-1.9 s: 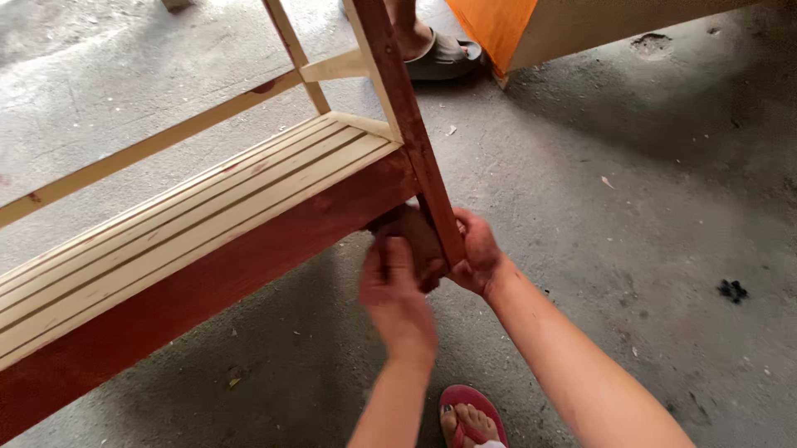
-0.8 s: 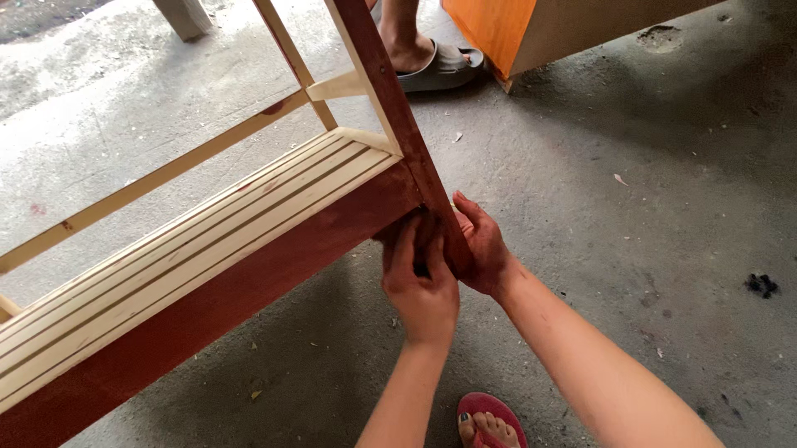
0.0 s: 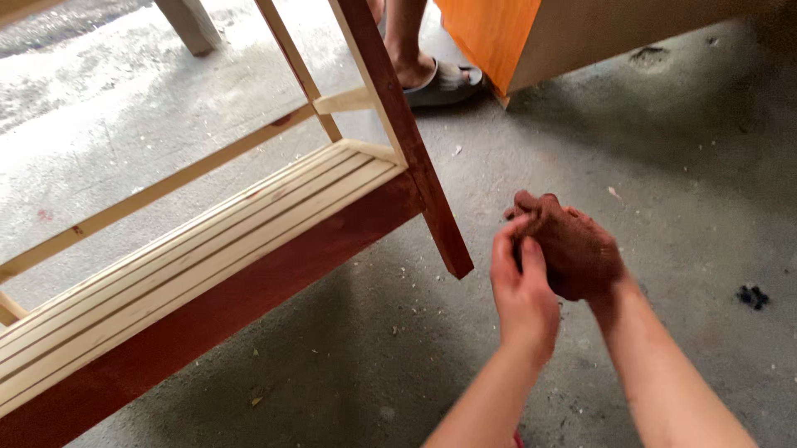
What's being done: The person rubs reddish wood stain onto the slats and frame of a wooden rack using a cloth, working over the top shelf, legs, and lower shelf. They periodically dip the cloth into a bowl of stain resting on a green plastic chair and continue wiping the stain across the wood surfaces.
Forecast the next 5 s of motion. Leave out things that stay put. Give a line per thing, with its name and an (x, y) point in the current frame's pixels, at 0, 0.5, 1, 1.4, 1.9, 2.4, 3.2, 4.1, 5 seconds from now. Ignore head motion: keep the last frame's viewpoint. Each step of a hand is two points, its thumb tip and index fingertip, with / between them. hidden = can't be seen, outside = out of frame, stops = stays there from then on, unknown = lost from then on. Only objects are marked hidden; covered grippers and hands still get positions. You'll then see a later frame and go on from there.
reddish-brown stain-soaked cloth: (563, 246) (516, 173) (370, 124) (392, 156) (376, 148) outside (384, 154) (397, 188) outside
left hand: (528, 242)/(534, 222) (479, 143)/(446, 141) (293, 71)/(352, 81) (319, 97)/(347, 123) (261, 174)/(214, 160) (196, 63)/(145, 55) (172, 114)/(161, 102) (183, 289)/(185, 268) outside
right hand: (535, 235)/(525, 197) (566, 94)/(501, 103) (395, 9)/(389, 32) (422, 91)/(357, 82) (377, 135)/(396, 108) outside (383, 170)/(385, 162) (411, 207)/(402, 196) outside

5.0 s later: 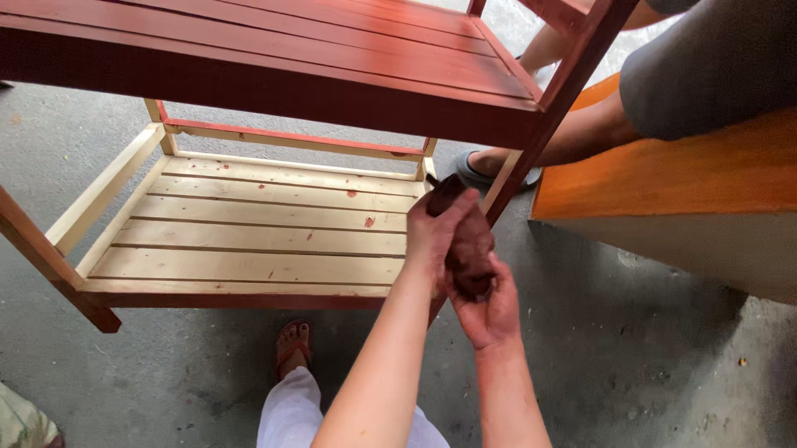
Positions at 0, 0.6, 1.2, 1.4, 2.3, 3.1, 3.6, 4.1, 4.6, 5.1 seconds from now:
reddish-brown stain-soaked cloth: (466, 243) (503, 225) (483, 217) (478, 238) (425, 320) (409, 324) (422, 329) (470, 266) (486, 231) (393, 240)
left hand: (465, 196)/(459, 190) (499, 188)/(495, 172) (490, 190)/(491, 172) (483, 212)/(482, 198) (427, 309)/(424, 295) (403, 311)/(402, 295) (426, 311)/(420, 298) (464, 236)/(464, 236) (480, 201)/(488, 176) (362, 217)/(358, 197)
right hand: (492, 254)/(474, 239) (519, 229)/(504, 218) (494, 222)/(489, 230) (489, 241)/(488, 253) (431, 326)/(419, 320) (420, 333)/(412, 330) (425, 337)/(421, 334) (488, 273)/(481, 259) (503, 241)/(504, 225) (427, 259)/(421, 218)

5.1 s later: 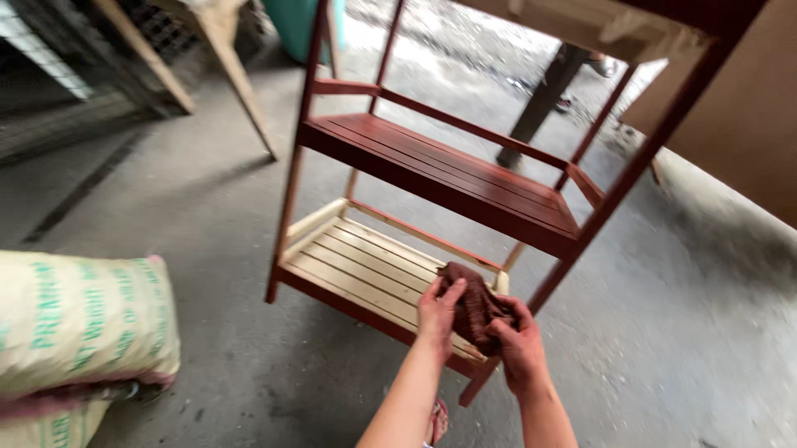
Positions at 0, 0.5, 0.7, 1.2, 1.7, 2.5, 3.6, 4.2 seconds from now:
reddish-brown stain-soaked cloth: (473, 305) (277, 378) outside outside outside outside outside outside
left hand: (461, 282)/(460, 273) (227, 367)/(234, 356) outside outside outside outside outside outside
right hand: (491, 325)/(494, 300) (293, 372)/(284, 346) outside/(143, 441) outside outside outside outside outside

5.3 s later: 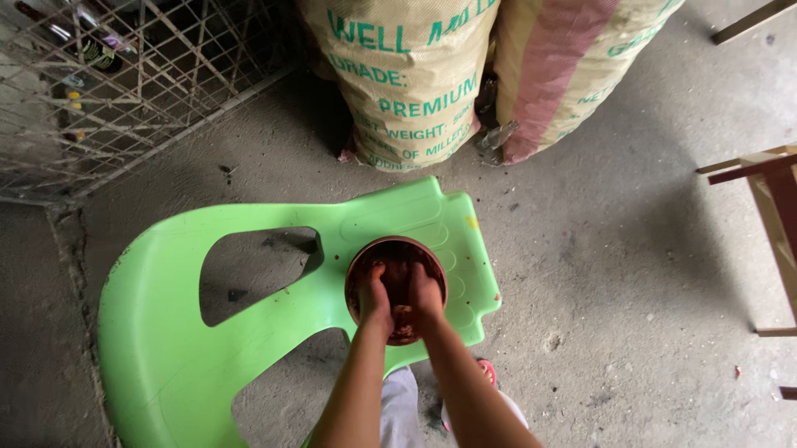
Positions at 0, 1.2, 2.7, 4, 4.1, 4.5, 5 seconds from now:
reddish-brown stain-soaked cloth: (397, 276) (394, 295) (390, 293) (389, 289) (387, 290) (382, 304) (605, 284)
left hand: (380, 258)/(389, 255) (382, 267)/(383, 267) (374, 268)/(390, 260) (368, 262)/(393, 254) (362, 259)/(388, 254) (371, 272)/(359, 260) (615, 250)/(586, 229)
right hand: (414, 252)/(401, 261) (396, 270)/(396, 281) (395, 271)/(401, 274) (380, 282)/(391, 277) (379, 279)/(390, 271) (381, 287)/(385, 282) (642, 278)/(625, 264)

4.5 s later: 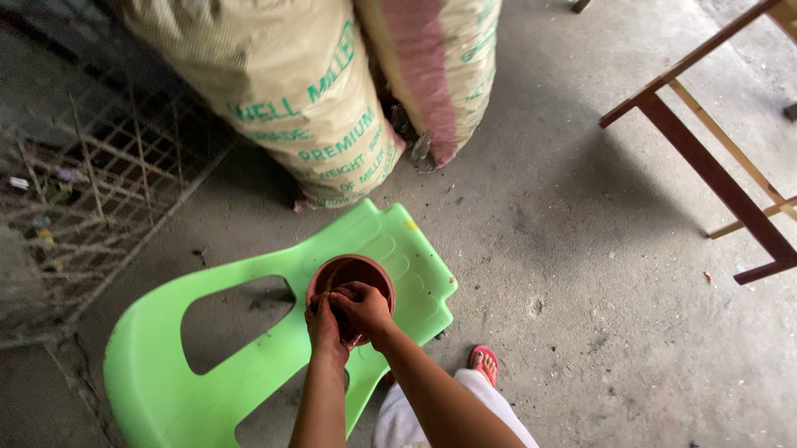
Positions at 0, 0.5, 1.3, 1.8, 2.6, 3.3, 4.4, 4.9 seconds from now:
reddish-brown stain-soaked cloth: (342, 311) (503, 232) outside outside (732, 164) (710, 214) (700, 217) (772, 275)
left hand: (325, 288)/(317, 283) (500, 203)/(480, 195) outside outside (721, 133)/(708, 154) (667, 166)/(664, 157) (683, 202)/(684, 196) (658, 203)/(652, 191)
right hand: (333, 296)/(338, 292) (521, 216)/(510, 210) outside outside (769, 157)/(749, 160) (698, 220)/(708, 216) (684, 217)/(684, 215) (756, 277)/(761, 272)

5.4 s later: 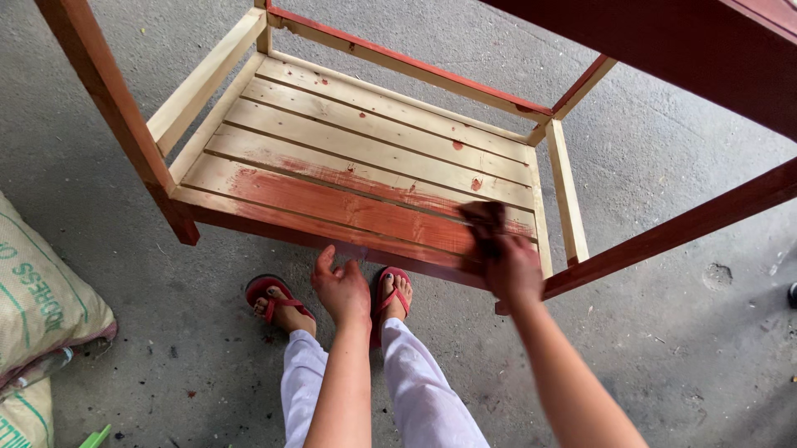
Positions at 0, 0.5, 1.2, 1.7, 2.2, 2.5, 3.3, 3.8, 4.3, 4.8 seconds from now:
reddish-brown stain-soaked cloth: (488, 231) (374, 189) (237, 188) (232, 187) (392, 192) (385, 186) (471, 194) (351, 154) (537, 205) (389, 164)
left hand: (351, 261)/(334, 245) (283, 261)/(271, 248) (221, 247)/(209, 222) (207, 253)/(197, 227) (252, 244)/(241, 220) (255, 225)/(241, 197) (333, 199)/(329, 177) (330, 205)/(327, 177) (347, 209)/(347, 183) (284, 197)/(280, 167)
right hand: (493, 255)/(495, 240) (352, 201)/(367, 182) (222, 193)/(221, 168) (220, 192)/(227, 176) (393, 202)/(405, 190) (372, 181)/(375, 166) (474, 217)/(470, 202) (348, 183)/(343, 166) (530, 214)/(527, 202) (371, 180)/(378, 162)

